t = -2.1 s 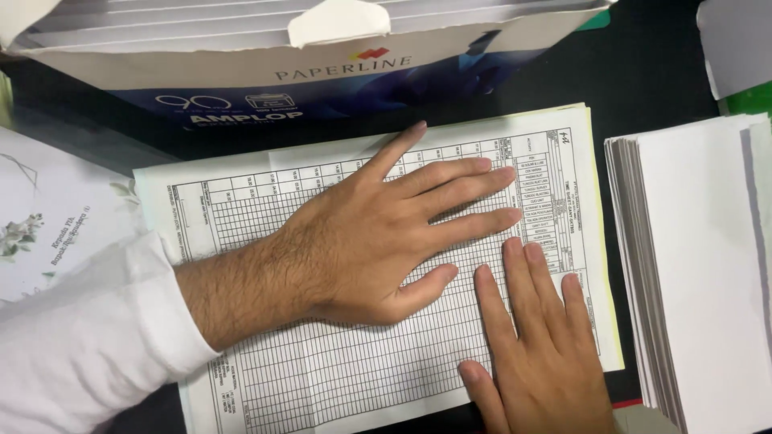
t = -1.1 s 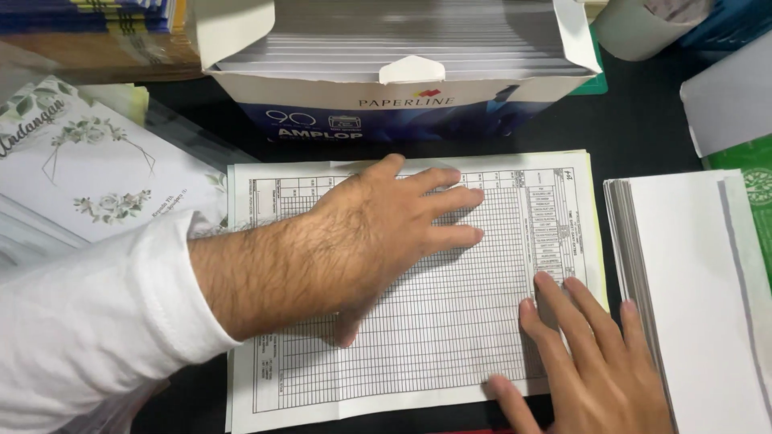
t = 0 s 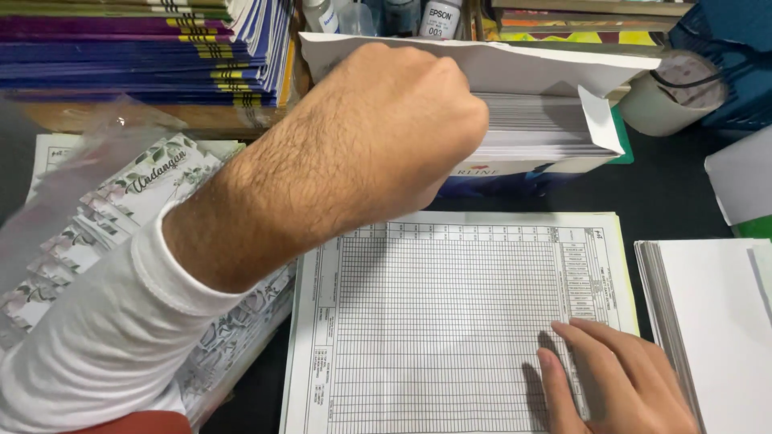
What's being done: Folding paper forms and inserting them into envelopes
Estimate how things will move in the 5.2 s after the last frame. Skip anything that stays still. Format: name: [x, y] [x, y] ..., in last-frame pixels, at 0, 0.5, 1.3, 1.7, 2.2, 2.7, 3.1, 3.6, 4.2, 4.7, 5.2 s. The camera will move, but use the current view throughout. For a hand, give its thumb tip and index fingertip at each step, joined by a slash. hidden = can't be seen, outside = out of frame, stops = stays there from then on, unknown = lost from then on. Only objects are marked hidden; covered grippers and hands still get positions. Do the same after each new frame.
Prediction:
white envelope: hidden hidden [618, 83] [668, 426] [610, 403] [598, 414] [577, 414] [561, 420] [562, 413] [598, 426] [771, 429]
white TOP shift report form: hidden hidden hidden hidden hidden hidden hidden hidden hidden [505, 192] [444, 185]
left hand: [416, 134]/[420, 144] [384, 158]/[412, 177] [531, 87]/[530, 72] [607, 426]/[641, 367] [559, 397]/[553, 375] outside/[542, 419] outside/[535, 420] [548, 416]/[526, 401] [542, 386]/[532, 395] [462, 200]/[450, 199] [404, 174]/[411, 190]
right hand: [540, 354]/[555, 325] [524, 396]/[521, 387] [562, 424]/[555, 406] outside/[683, 387] outside/[634, 373] outside/[587, 394] outside/[581, 398] outside outside outside outside

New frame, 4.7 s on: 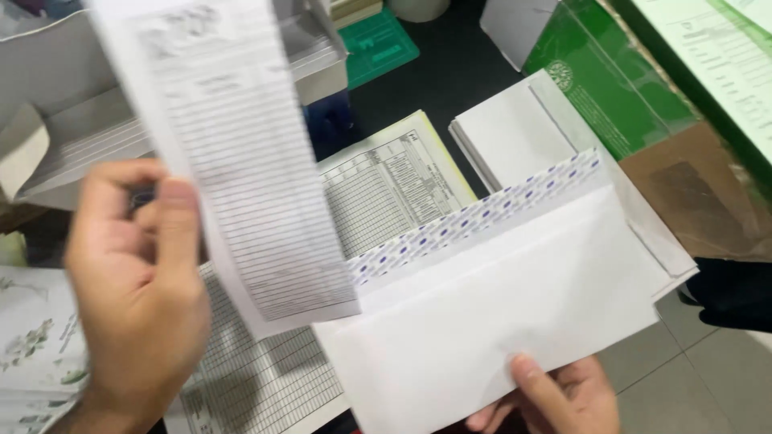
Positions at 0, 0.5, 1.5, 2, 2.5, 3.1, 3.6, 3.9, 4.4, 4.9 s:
white envelope: [489, 301] [598, 228] [578, 198] stops
white TOP shift report form: [229, 151] [191, 172] [218, 181] [239, 185] [265, 191] [429, 264] [448, 260] [455, 293] [475, 343] [397, 429]
left hand: [175, 184]/[167, 188] [108, 187]/[156, 194] [158, 204]/[153, 201] [185, 201]/[180, 202] [211, 211]/[211, 207] [363, 331]/[335, 240] [340, 297]/[323, 257] [344, 308]/[333, 266] [317, 281]/[322, 271] [346, 324]/[358, 314]
right hand: [517, 350]/[500, 376] [560, 304]/[528, 306] [599, 237]/[496, 203] [643, 271]/[600, 198] [524, 272]/[520, 219] [446, 277]/[441, 237] [483, 271]/[492, 216] [462, 305]/[488, 201] [600, 352]/[557, 260] [436, 420]/[439, 399]

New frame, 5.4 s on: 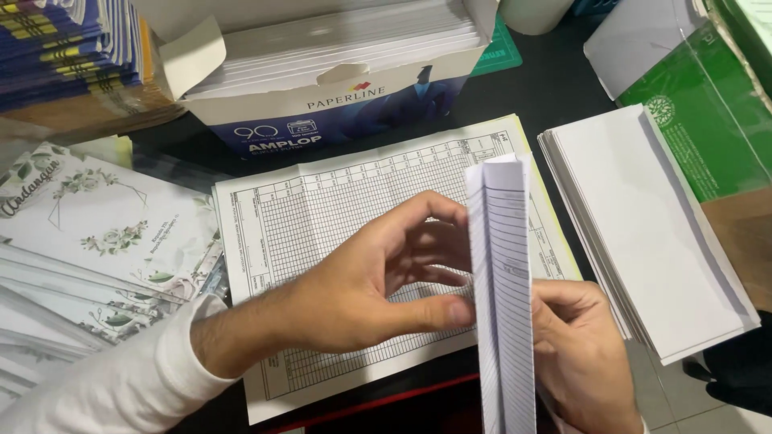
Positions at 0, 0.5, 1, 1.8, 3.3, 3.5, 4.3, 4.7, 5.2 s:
white TOP shift report form: [503, 301] [492, 249] [408, 251] [393, 265] [398, 249] stops
left hand: [467, 317]/[478, 240] [414, 231]/[393, 160] [295, 237]/[305, 221] [373, 258]/[353, 163] [369, 216]/[362, 145] [367, 215]/[364, 146] [396, 200]/[415, 148] [402, 292]/[425, 199] [378, 368]/[350, 168]
right hand: [518, 296]/[501, 312] [612, 245]/[620, 253] [541, 208]/[558, 184] [419, 334]/[422, 271] [437, 362]/[423, 265] [435, 355]/[424, 268] [450, 370]/[425, 274] [448, 293]/[421, 255] [455, 304]/[425, 254]

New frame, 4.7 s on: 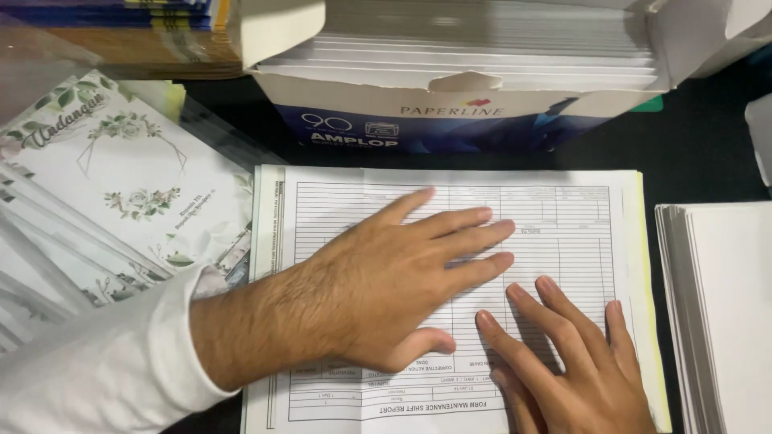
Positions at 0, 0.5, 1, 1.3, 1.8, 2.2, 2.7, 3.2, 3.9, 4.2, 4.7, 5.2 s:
white envelope: hidden hidden hidden hidden hidden hidden hidden hidden [523, 49] [546, 47] hidden outside
left hand: [448, 354]/[508, 257] [393, 419]/[434, 204] outside/[392, 196] outside/[390, 199] outside/[392, 198] [351, 422]/[396, 202] [347, 8]/[355, 87] [372, 66]/[382, 72] [412, 88]/[408, 65] [437, 82]/[428, 69] unknown
right hand: [500, 369]/[482, 319] [502, 380]/[485, 316] [511, 369]/[546, 277] [439, 387]/[438, 302] [526, 341]/[528, 267] [541, 334]/[534, 284] [537, 335]/[538, 295] [531, 334]/[534, 282] [581, 388]/[566, 383] [565, 383]/[554, 384] outside outside

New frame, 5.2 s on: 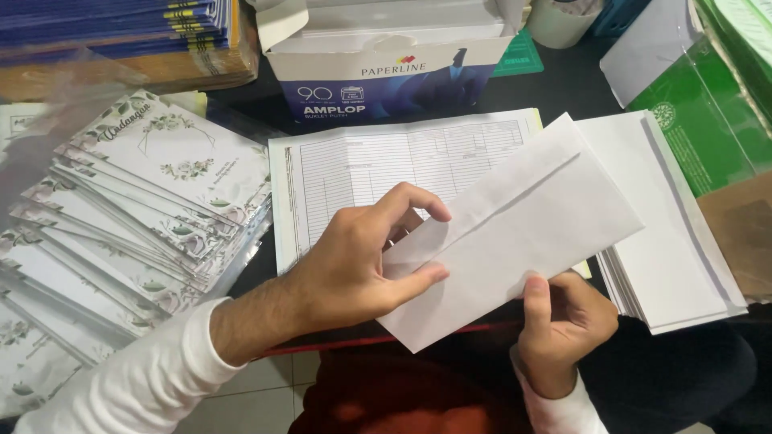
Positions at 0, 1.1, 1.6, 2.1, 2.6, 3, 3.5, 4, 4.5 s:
white envelope: [507, 235] [536, 231] [532, 232] [531, 248] [504, 271] [494, 346] outside [430, 378] [443, 376]
left hand: [441, 275]/[438, 224] [433, 242]/[448, 204] [409, 325]/[373, 288] [397, 333]/[370, 313] [407, 335]/[365, 303] [404, 415]/[382, 376] outside/[372, 398] [410, 432]/[391, 402] [433, 421]/[399, 422]
right hand: [535, 274]/[528, 304] [565, 292]/[560, 333] [566, 262]/[556, 312] [560, 274]/[562, 242] [536, 305]/[526, 249] [552, 359]/[591, 293] [508, 403]/[508, 401] [517, 390]/[509, 377] [532, 391]/[531, 386]

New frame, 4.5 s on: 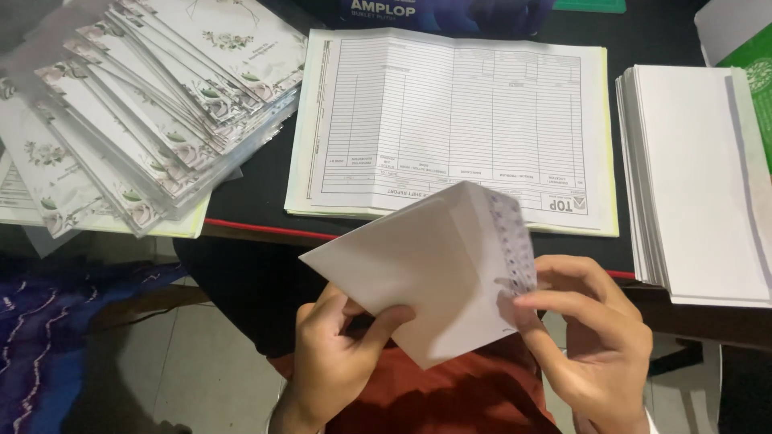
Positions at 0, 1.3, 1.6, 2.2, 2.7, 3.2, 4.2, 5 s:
white envelope: [428, 271] [482, 304] [461, 289] [406, 229] [697, 194] [695, 192] [700, 177] [700, 177]
pale green folded form: hidden hidden [534, 291] [687, 292] [669, 430] [711, 376] [600, 295] [424, 314]
left hand: [407, 314]/[374, 308] [442, 328]/[432, 304] [425, 306]/[421, 306] [369, 259]/[366, 227] [693, 157]/[657, 57] [759, 187]/[701, 106] [575, 320]/[540, 240] [408, 340]/[373, 335]
right hand: [517, 304]/[516, 294] [505, 319]/[502, 308] [540, 298]/[550, 317] [732, 321]/[739, 319] outside outside [634, 310]/[648, 320] [458, 326]/[471, 315]

